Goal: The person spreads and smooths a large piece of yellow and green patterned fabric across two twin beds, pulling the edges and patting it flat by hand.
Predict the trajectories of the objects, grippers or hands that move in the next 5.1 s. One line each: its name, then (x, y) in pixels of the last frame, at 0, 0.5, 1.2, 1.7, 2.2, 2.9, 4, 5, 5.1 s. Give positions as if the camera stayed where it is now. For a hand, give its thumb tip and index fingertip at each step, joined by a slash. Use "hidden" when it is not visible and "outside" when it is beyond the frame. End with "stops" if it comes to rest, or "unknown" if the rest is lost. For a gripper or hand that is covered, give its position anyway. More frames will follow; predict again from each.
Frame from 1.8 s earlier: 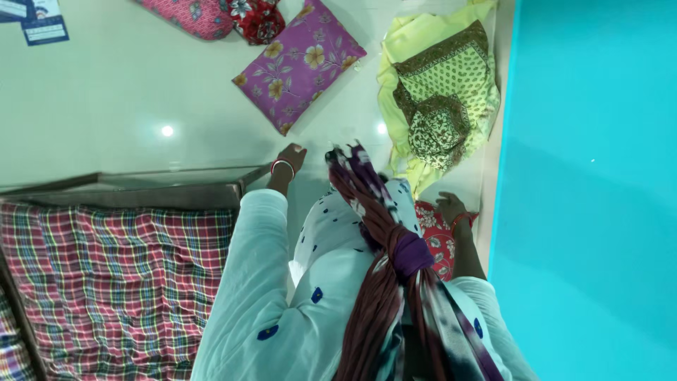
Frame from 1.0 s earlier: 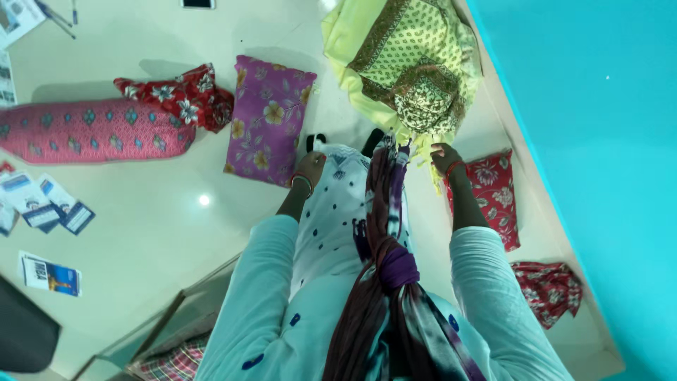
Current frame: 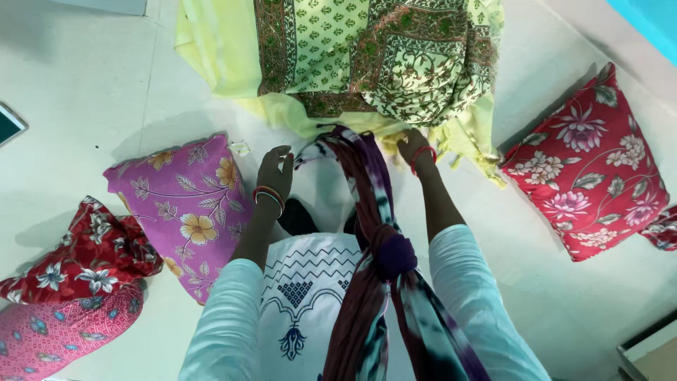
yellow and green patterned fabric: (354, 58) (400, 18) outside hidden hidden outside hidden hidden hidden
left hand: (293, 157)/(289, 149) (404, 228)/(427, 170) (344, 350)/(351, 319) unknown
right hand: (405, 141)/(401, 136) (454, 279)/(439, 290) unknown

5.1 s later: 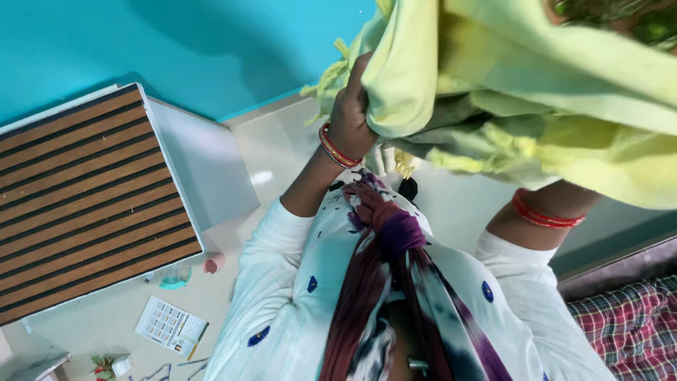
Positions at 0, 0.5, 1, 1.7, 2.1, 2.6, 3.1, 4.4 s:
yellow and green patterned fabric: (508, 90) (493, 87) (438, 96) (476, 72) (497, 83) (518, 103) (573, 124) outside
left hand: (396, 102)/(385, 59) (370, 101)/(374, 81) (386, 105)/(393, 88) (377, 108)/(389, 95) (387, 103)/(398, 87) (416, 111)/(404, 60) (451, 73)/(453, 66) (665, 82)/(662, 75)
right hand: (569, 68)/(583, 41) (504, 95)/(524, 50) (483, 69)/(503, 50) (530, 60)/(554, 37) (556, 44)/(591, 25) (629, 82)/(636, 74) outside outside

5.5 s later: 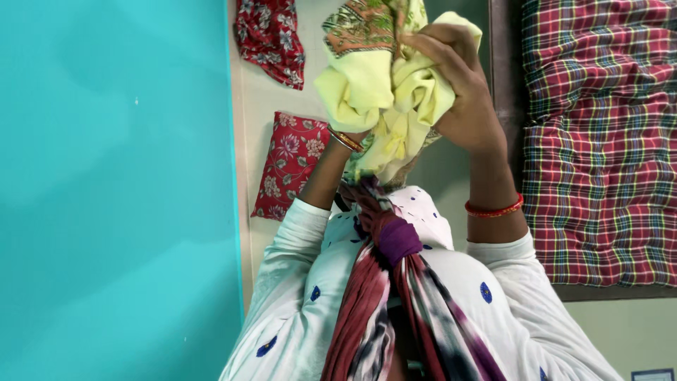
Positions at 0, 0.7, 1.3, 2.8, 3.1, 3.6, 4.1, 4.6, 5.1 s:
yellow and green patterned fabric: (391, 85) outside outside outside outside outside outside outside outside
left hand: (401, 103)/(377, 60) outside outside outside outside outside outside outside outside
right hand: (397, 102)/(406, 50) outside outside outside outside outside outside outside outside

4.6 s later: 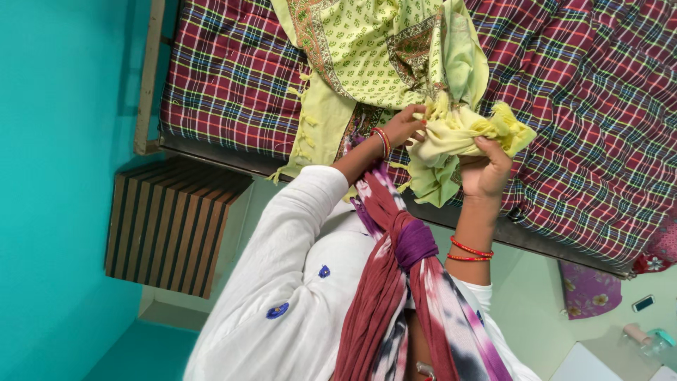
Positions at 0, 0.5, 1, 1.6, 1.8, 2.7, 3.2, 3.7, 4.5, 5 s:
yellow and green patterned fabric: (391, 74) (402, 105) (400, 136) (413, 136) (402, 135) (401, 138) (396, 113) (393, 84) (353, 44) (368, 71)
left hand: (424, 123)/(426, 114) (404, 150)/(398, 143) (470, 229)/(474, 208) (387, 166)/(386, 158) (444, 201)/(441, 175) (443, 200)/(456, 190) (403, 150)/(403, 129) (337, 69)/(342, 57) (176, 18)/(173, 13) (331, 111)/(327, 90)
right hand: (481, 144)/(485, 117) (532, 200)/(543, 182) (479, 225)/(479, 212) (551, 232)/(557, 223) (500, 237)/(494, 227) (452, 215)/(465, 187) (452, 206)/(448, 192) (441, 124)/(434, 112) (357, 77)/(353, 58) (392, 110)/(393, 98)

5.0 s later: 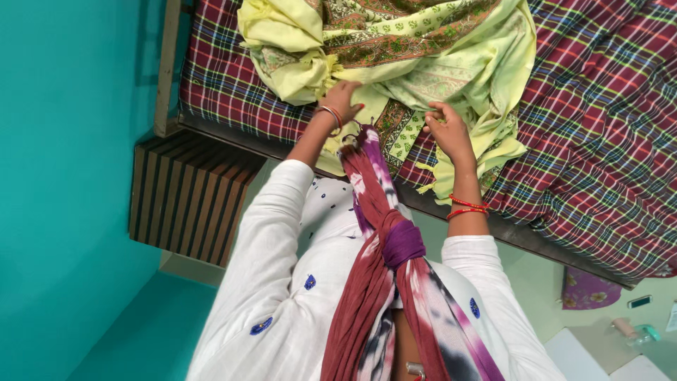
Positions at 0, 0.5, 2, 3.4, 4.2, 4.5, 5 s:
yellow and green patterned fabric: (407, 58) (407, 58) (416, 100) (461, 187) (455, 200) (465, 196) (460, 161)
left hand: (361, 108)/(359, 84) (412, 138)/(411, 124) (444, 206)/(429, 176) (498, 278)/(502, 266) (551, 260)/(548, 251) (595, 294)/(586, 285) (571, 378)/(554, 348)
right hand: (429, 119)/(431, 104) (460, 151)/(466, 138) (468, 165)/(467, 160) (622, 232)/(623, 231) (575, 283)/(580, 275) (564, 255)/(570, 246) (582, 128)/(585, 125)

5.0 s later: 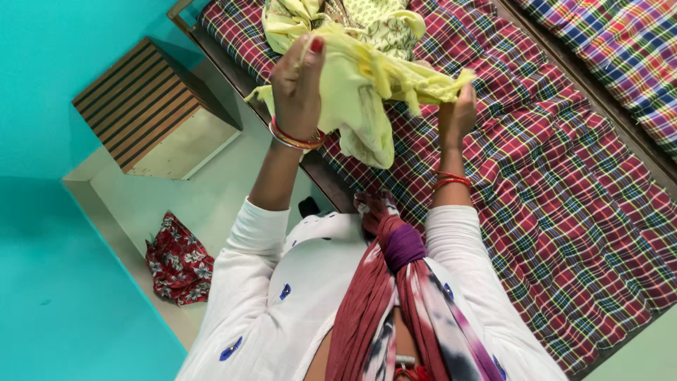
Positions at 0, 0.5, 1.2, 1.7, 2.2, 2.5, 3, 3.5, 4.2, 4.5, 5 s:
yellow and green patterned fabric: (354, 64) (382, 68) (367, 86) (389, 78) (376, 109) (383, 117) (391, 143) (381, 157) (430, 257) (475, 328) (511, 338)
left hand: (319, 51)/(328, 71) (351, 84)/(336, 73) (341, 76)/(355, 68) (304, 72)/(313, 66) (399, 175)/(400, 157) (393, 184)/(393, 167) (397, 230)/(403, 216) (386, 275)/(393, 261) (463, 365)/(474, 353) outside outside
right hand: (449, 84)/(452, 86) (560, 53)/(558, 45) (485, 131)/(487, 132) (590, 109)/(587, 103) (419, 175)/(416, 165) (448, 214)/(454, 203) (466, 232)/(462, 214) (455, 296)/(450, 283) outside outside outside

